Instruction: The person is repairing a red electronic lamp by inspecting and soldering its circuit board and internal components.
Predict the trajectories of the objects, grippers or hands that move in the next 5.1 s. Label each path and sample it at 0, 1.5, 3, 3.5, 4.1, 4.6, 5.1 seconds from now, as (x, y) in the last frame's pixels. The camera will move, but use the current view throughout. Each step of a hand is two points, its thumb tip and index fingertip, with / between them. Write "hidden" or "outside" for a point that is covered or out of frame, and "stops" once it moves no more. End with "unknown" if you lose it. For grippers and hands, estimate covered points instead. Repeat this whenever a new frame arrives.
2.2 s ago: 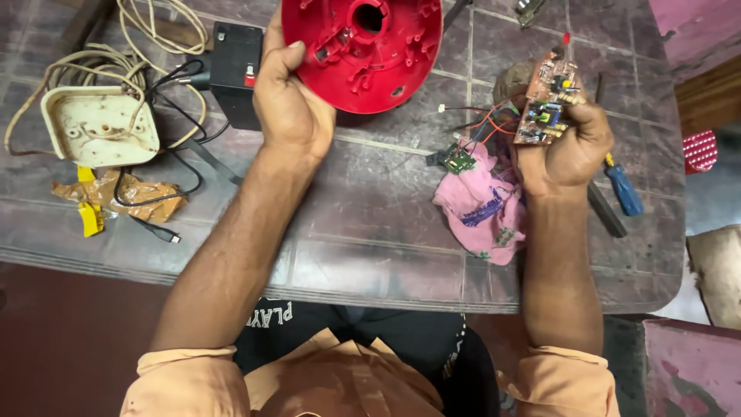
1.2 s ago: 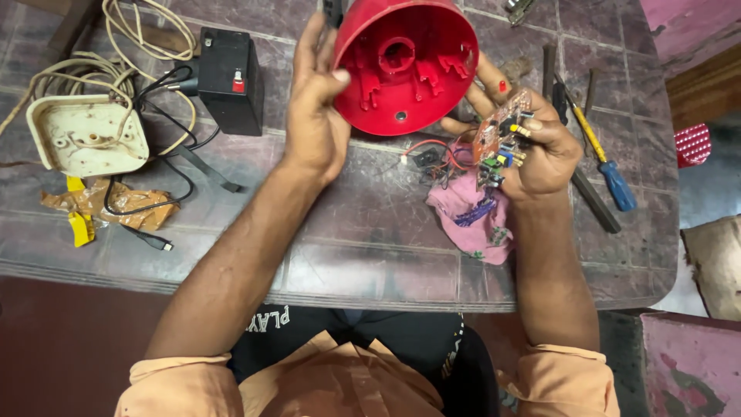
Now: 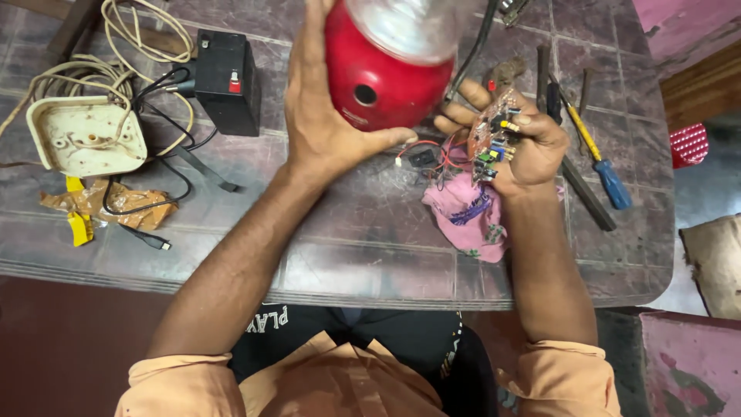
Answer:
red lantern with clear top and black handle: (391, 58) (402, 67) (435, 88) (439, 77) (441, 79) (378, 82) (389, 78)
large green circuit board with wires: (494, 136) (498, 135) hidden (456, 145) stops
pink patterned cloth: (465, 213) (465, 213) (481, 212) (453, 209) stops
left hand: (406, 139)/(309, 16) (425, 145)/(329, 17) (395, 156)/(362, 32) (391, 120)/(378, 56) (387, 100)/(373, 44) (299, 56)/(322, 42) (315, 55)/(325, 27)
right hand: (524, 120)/(505, 111) (528, 121)/(505, 103) (511, 136)/(481, 67) (404, 156)/(511, 84) (416, 165)/(512, 91) (416, 155)/(494, 98) (449, 118)/(494, 75)

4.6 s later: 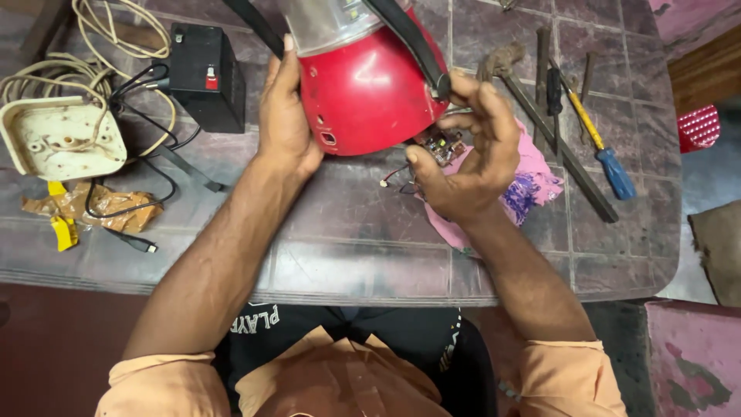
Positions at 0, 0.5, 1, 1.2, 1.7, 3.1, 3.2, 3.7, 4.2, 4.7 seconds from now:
red lantern with clear top and black handle: (368, 72) (381, 66) (360, 61) (360, 65) (358, 58) (410, 74) (412, 76) (413, 83) (417, 88) (414, 90)
large green circuit board with wires: (442, 145) (442, 145) (442, 145) (427, 127) (422, 121) (370, 161) (368, 162) hidden hidden hidden
small orange circuit board: (423, 185) (423, 185) (423, 185) (423, 185) (427, 184) (403, 202) (406, 205) (404, 212) (400, 212) (395, 210)
left hand: (284, 44)/(309, 29) (300, 44)/(310, 12) (285, 40)/(292, 12) (290, 41)/(294, 15) (278, 38)/(288, 14) (338, 66)/(334, 30) stops
right hand: (409, 149)/(491, 87) (445, 108)/(492, 60) (473, 102)/(477, 73) (432, 145)/(444, 102) (445, 134)/(427, 108) (439, 126)/(432, 99) (444, 127)/(426, 100) (437, 134)/(414, 96) (448, 122)/(418, 70) (465, 129)/(423, 66)

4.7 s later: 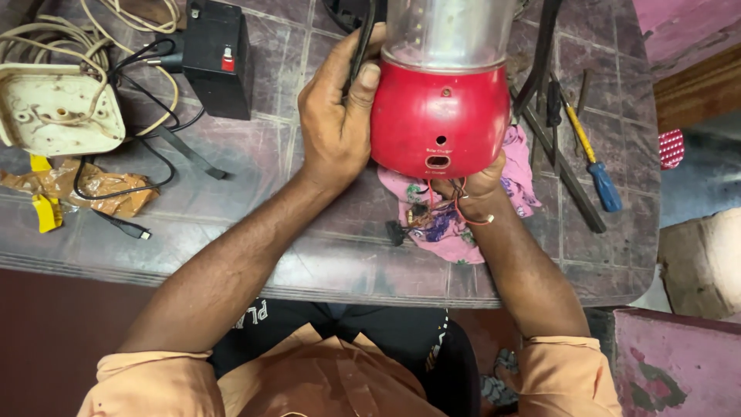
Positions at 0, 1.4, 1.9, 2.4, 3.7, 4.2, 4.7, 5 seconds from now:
red lantern with clear top and black handle: (441, 95) (408, 58) (366, 41) (358, 59) (397, 80) stops
large green circuit board with wires: hidden (498, 115) (536, 96) (624, 98) (569, 107) (519, 99) (512, 106) (501, 107)
small orange circuit board: (418, 213) (443, 183) (457, 171) (518, 189) (500, 174) (456, 184) (430, 151) (428, 151)
left hand: (373, 68)/(372, 28) (329, 31)/(344, 25) (326, 40)/(334, 25) (316, 43)/(328, 32) (393, 98)/(373, 70) (467, 210)/(457, 160) (413, 135)/(434, 126) (406, 136)/(431, 131)
right hand: (487, 138)/(448, 73) (526, 113)/(519, 92) (565, 99)/(554, 88) (631, 108)/(621, 90) (595, 98)/(579, 95) (550, 104)/(539, 76) (512, 126)/(528, 110) (498, 122)/(524, 91)

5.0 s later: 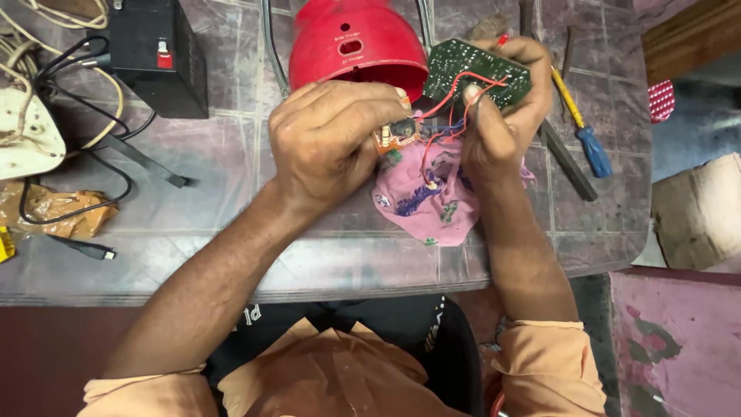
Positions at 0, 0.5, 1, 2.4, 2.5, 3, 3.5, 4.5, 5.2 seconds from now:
red lantern with clear top and black handle: (355, 46) (355, 46) (355, 46) (360, 28) (348, 18) (318, 15) (384, 36) (435, 49) (441, 54)
large green circuit board with wires: (477, 73) (449, 114) (433, 129) (402, 159) stops
small orange circuit board: (397, 133) (399, 142) (399, 137) (396, 133) (398, 137) (410, 128) (413, 104) (400, 93) (405, 94)
left hand: (372, 118)/(397, 112) (381, 118)/(396, 122) (381, 126)/(393, 120) (285, 27)/outside (298, 33)/outside (305, 35)/outside (348, 64)/(336, 25) (372, 117)/(363, 36) (380, 121)/(369, 42)
right hand: (476, 90)/(503, 51) (461, 124)/(443, 82) (479, 104)/(465, 69) (409, 131)/(417, 114) (411, 131)/(419, 116) (430, 120)/(428, 106) (432, 110)/(448, 111) (418, 94)/(423, 90) (414, 99)/(415, 101)

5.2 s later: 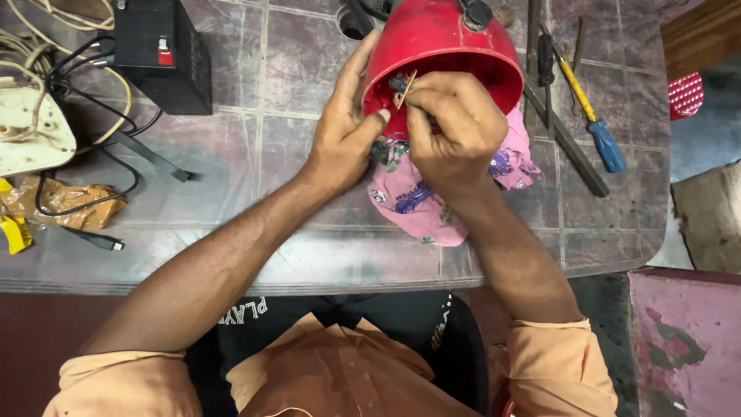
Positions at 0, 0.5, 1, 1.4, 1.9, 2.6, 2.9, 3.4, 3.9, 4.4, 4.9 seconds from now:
red lantern with clear top and black handle: (443, 49) (460, 57) (451, 53) (432, 51) (443, 47) (449, 45) (436, 43) (415, 45) (416, 31) (417, 40) (398, 34)
small orange circuit board: (404, 88) (409, 86) (413, 85) (417, 84) (403, 84) (423, 81) hidden hidden hidden (427, 65) hidden
left hand: (382, 117)/(371, 38) (396, 129)/(384, 40) (397, 131)/(389, 36) (394, 127)/(382, 44) (392, 127)/(372, 40) (400, 130)/(386, 43) (402, 133)/(371, 35) (390, 115)/(400, 50) (381, 68)/(335, 41) (403, 99)/(363, 62) (409, 110)/(352, 65)
right hand: (414, 94)/(414, 95) (414, 90)/(412, 87) (418, 89)/(439, 79) (414, 94)/(434, 76) (398, 102)/(411, 80) (415, 93)/(431, 80) (416, 82)/(429, 75) (427, 79)/(429, 67) (412, 74)/(414, 58) (440, 75)/(434, 65) (441, 70)/(429, 64)

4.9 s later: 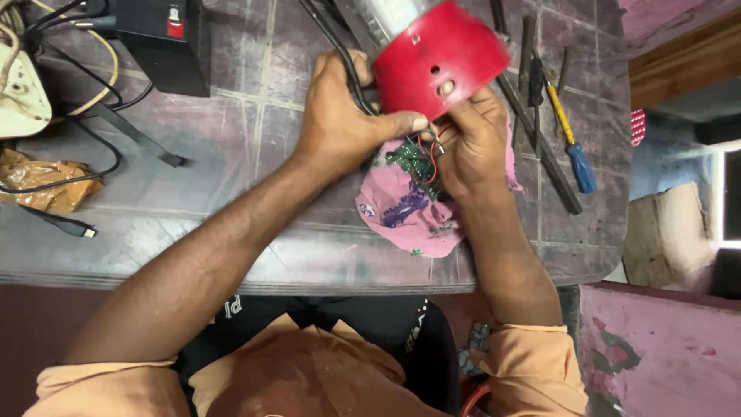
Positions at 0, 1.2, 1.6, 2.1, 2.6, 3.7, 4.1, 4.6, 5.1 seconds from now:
red lantern with clear top and black handle: (434, 52) (390, 45) (384, 23) (369, 21) (356, 40) stops
large green circuit board with wires: (413, 161) (413, 161) (413, 161) (413, 161) (413, 161) (420, 153) (427, 155) (414, 153) (414, 153)
pink patterned cloth: (411, 205) (411, 205) (411, 205) (411, 205) (411, 205) (394, 192) (397, 187) (403, 200) (403, 200)
black two-pin power socket: hidden hidden hidden hidden hidden (401, 102) (423, 94) (442, 112) (425, 120)
left hand: (419, 121)/(365, 72) (422, 128)/(366, 84) (378, 75)/(330, 21) (345, 47)/(298, 20) (366, 84)/(349, 106) (403, 110)/(399, 90) (411, 128)/(411, 70) (424, 134)/(417, 86) (426, 145)/(430, 92)
right hand: (452, 87)/(441, 80) (450, 93)/(446, 55) (459, 99)/(445, 86) (453, 106)/(445, 96) (460, 91)/(460, 76) (424, 126)/(443, 64) (428, 106)/(431, 93) (444, 113)/(444, 100) (433, 114)/(433, 104)

